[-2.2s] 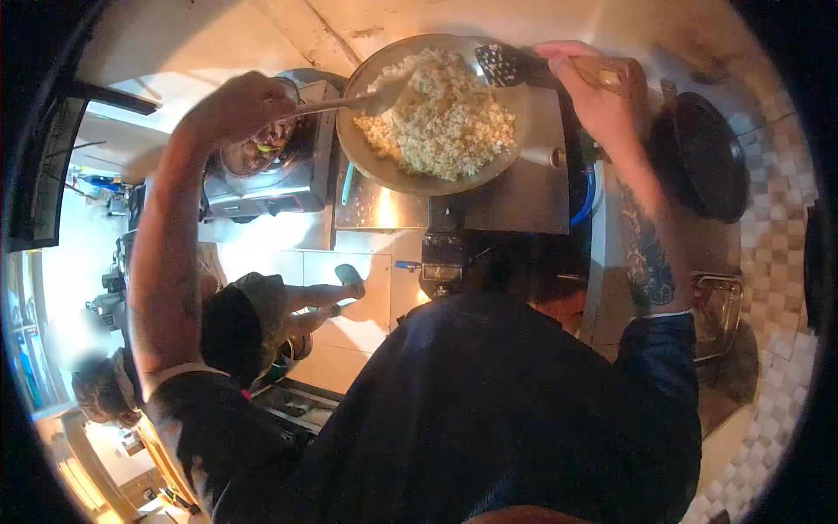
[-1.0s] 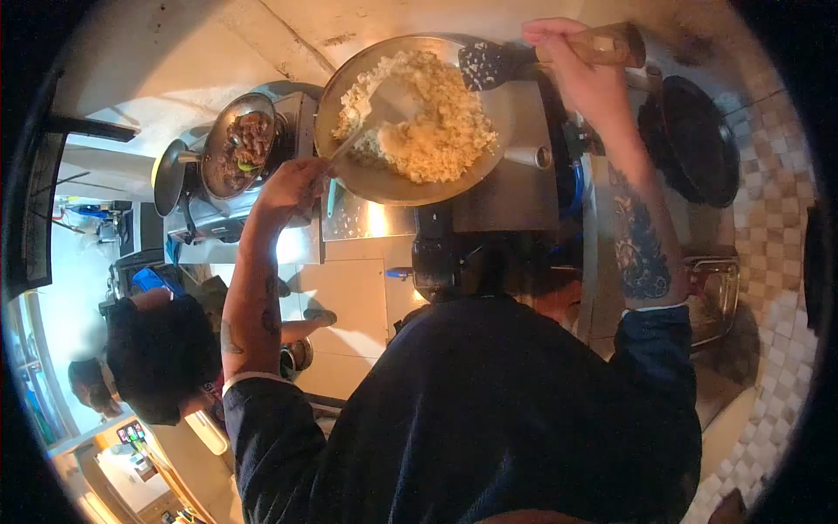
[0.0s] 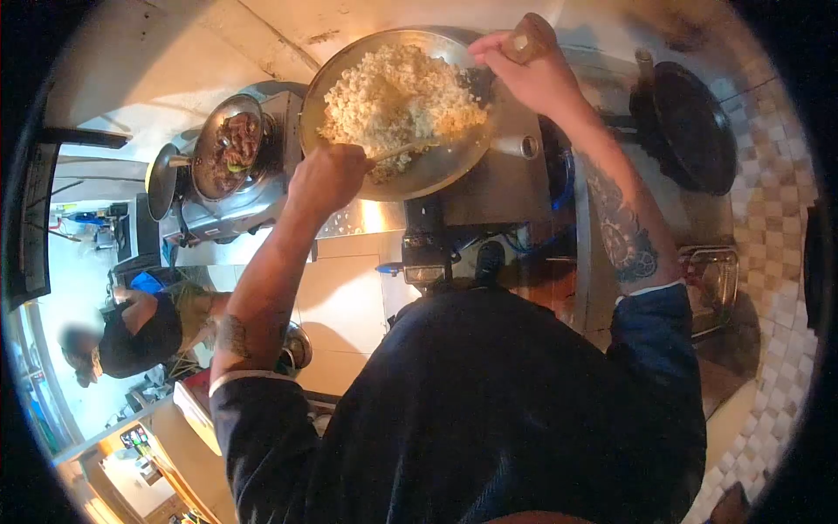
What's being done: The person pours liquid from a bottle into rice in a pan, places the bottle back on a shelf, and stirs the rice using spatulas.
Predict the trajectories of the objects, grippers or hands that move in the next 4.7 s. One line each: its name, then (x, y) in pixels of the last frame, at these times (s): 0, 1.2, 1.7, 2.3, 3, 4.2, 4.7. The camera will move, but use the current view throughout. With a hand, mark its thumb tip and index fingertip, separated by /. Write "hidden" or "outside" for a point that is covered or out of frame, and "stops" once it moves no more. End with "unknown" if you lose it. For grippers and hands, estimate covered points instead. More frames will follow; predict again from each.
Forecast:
metal spatula: (372, 160) (300, 178) (336, 145) (283, 128) (317, 141) (246, 133) (331, 139)
black slotted spatula with wooden handle: (498, 65) (479, 46) (490, 59) (499, 65) (472, 44) (478, 68) (474, 58)
left hand: (369, 163)/(355, 167) (291, 178)/(276, 172) (345, 144)/(335, 147) (277, 140)/(286, 125) (310, 142)/(303, 145) (235, 123)/(232, 125) (332, 139)/(327, 136)
right hand: (488, 50)/(478, 49) (466, 28)/(458, 26) (477, 41)/(472, 37) (499, 53)/(487, 47) (456, 33)/(451, 34) (475, 49)/(466, 44) (462, 44)/(451, 45)

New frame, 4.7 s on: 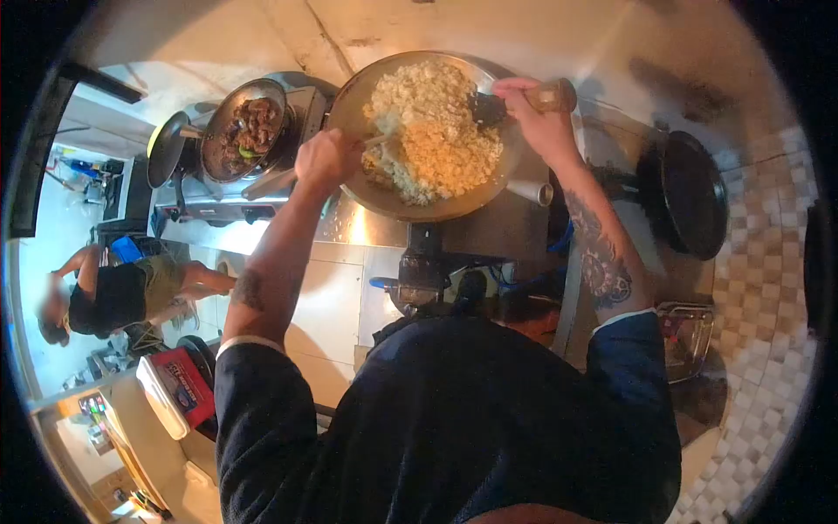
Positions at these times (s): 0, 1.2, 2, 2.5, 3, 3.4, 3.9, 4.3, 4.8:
metal spatula: (356, 147) (344, 132) (340, 109) (318, 126) (306, 140) (333, 138) (332, 154) (394, 125) (358, 159)
black slotted spatula with wooden handle: (516, 103) (501, 86) (531, 132) (543, 125) (557, 123) (591, 164) (621, 211) (619, 231) (623, 230)
left hand: (358, 147)/(352, 143) (340, 132)/(337, 128) (333, 114)/(331, 115) (298, 140)/(321, 121) (296, 154)/(321, 129) (318, 155)/(337, 138) (330, 165)/(333, 160) (386, 133)/(390, 125) (348, 168)/(363, 156)
right hand: (510, 88)/(497, 86) (487, 71)/(479, 71) (540, 127)/(528, 117) (556, 119)/(543, 109) (570, 119)/(558, 112) (618, 177)/(608, 164) (654, 248)/(653, 230) (647, 265)/(648, 246) (659, 266)/(656, 247)

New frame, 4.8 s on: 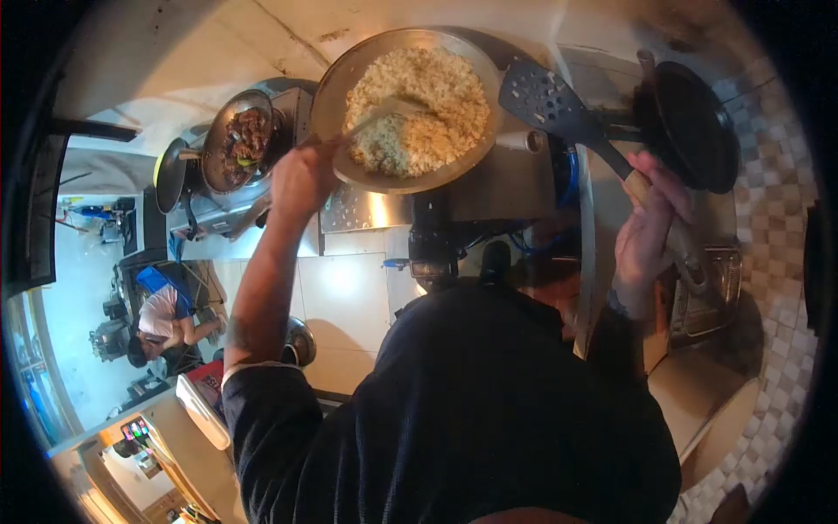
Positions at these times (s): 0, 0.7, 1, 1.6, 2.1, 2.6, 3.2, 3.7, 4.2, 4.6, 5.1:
metal spatula: (338, 141) (298, 181) (322, 169) (328, 192) (358, 202) (344, 199) (366, 252) (314, 321) (321, 371) (335, 365) (333, 363)
black slotted spatula with wooden handle: (613, 157) (593, 158) (587, 157) (611, 164) (603, 144) (609, 152) (386, 282) (308, 333) (324, 382) (338, 377) (335, 374)
black gas valve knob: hidden hidden hidden hidden hidden hidden hidden (422, 303) (435, 274) (445, 254) (447, 254)
left hand: (330, 152)/(343, 138) (275, 211)/(286, 194) (312, 181)/(320, 168) (310, 221)/(317, 199) (344, 226)/(347, 212) (344, 232)/(340, 212) (347, 240)/(380, 239) (314, 336)/(326, 339) (325, 379)/(334, 384) (338, 373)/(348, 374) (336, 370)/(345, 371)
right hand: (661, 191)/(653, 170) (641, 191)/(634, 171) (638, 189)/(629, 167) (655, 198)/(650, 174) (649, 168)/(640, 150) (653, 179)/(646, 157) (375, 286)/(355, 283) (423, 314)/(435, 295) (429, 281)/(448, 276) (454, 250)/(446, 257) (459, 250)/(449, 258)

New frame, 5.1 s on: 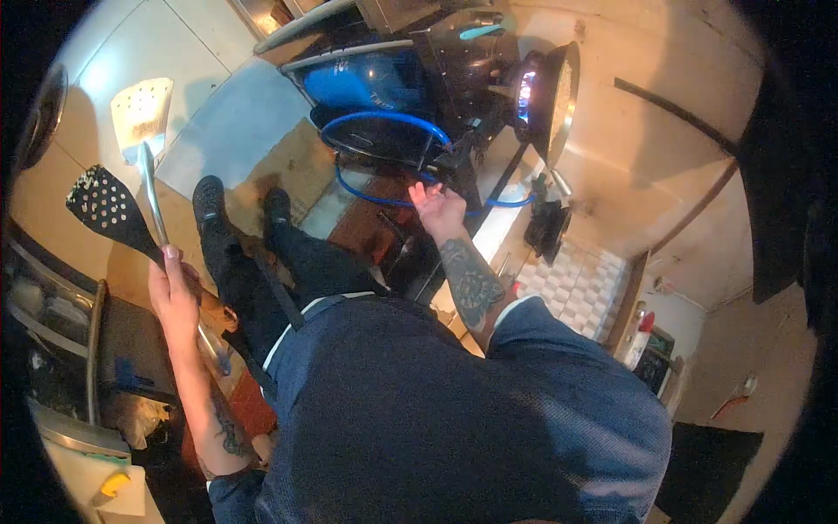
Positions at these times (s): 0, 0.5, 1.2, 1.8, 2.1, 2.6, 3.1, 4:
metal spatula: (160, 225) (161, 231) (162, 239) (220, 306) (155, 343) hidden hidden hidden
black slotted spatula with wooden handle: (157, 255) (160, 265) (161, 270) (230, 330) (170, 355) (111, 490) hidden hidden
left hand: (169, 247)/(180, 254) (170, 255)/(183, 264) (171, 259)/(183, 268) (241, 324)/(188, 298) (178, 348)/(142, 336) unknown
right hand: (446, 187)/(438, 187) (450, 190)/(441, 189) (451, 191)/(437, 183) (341, 228)/(329, 230) (376, 244)/(373, 251) (369, 339)/(366, 333) (366, 330)/(366, 317) outside

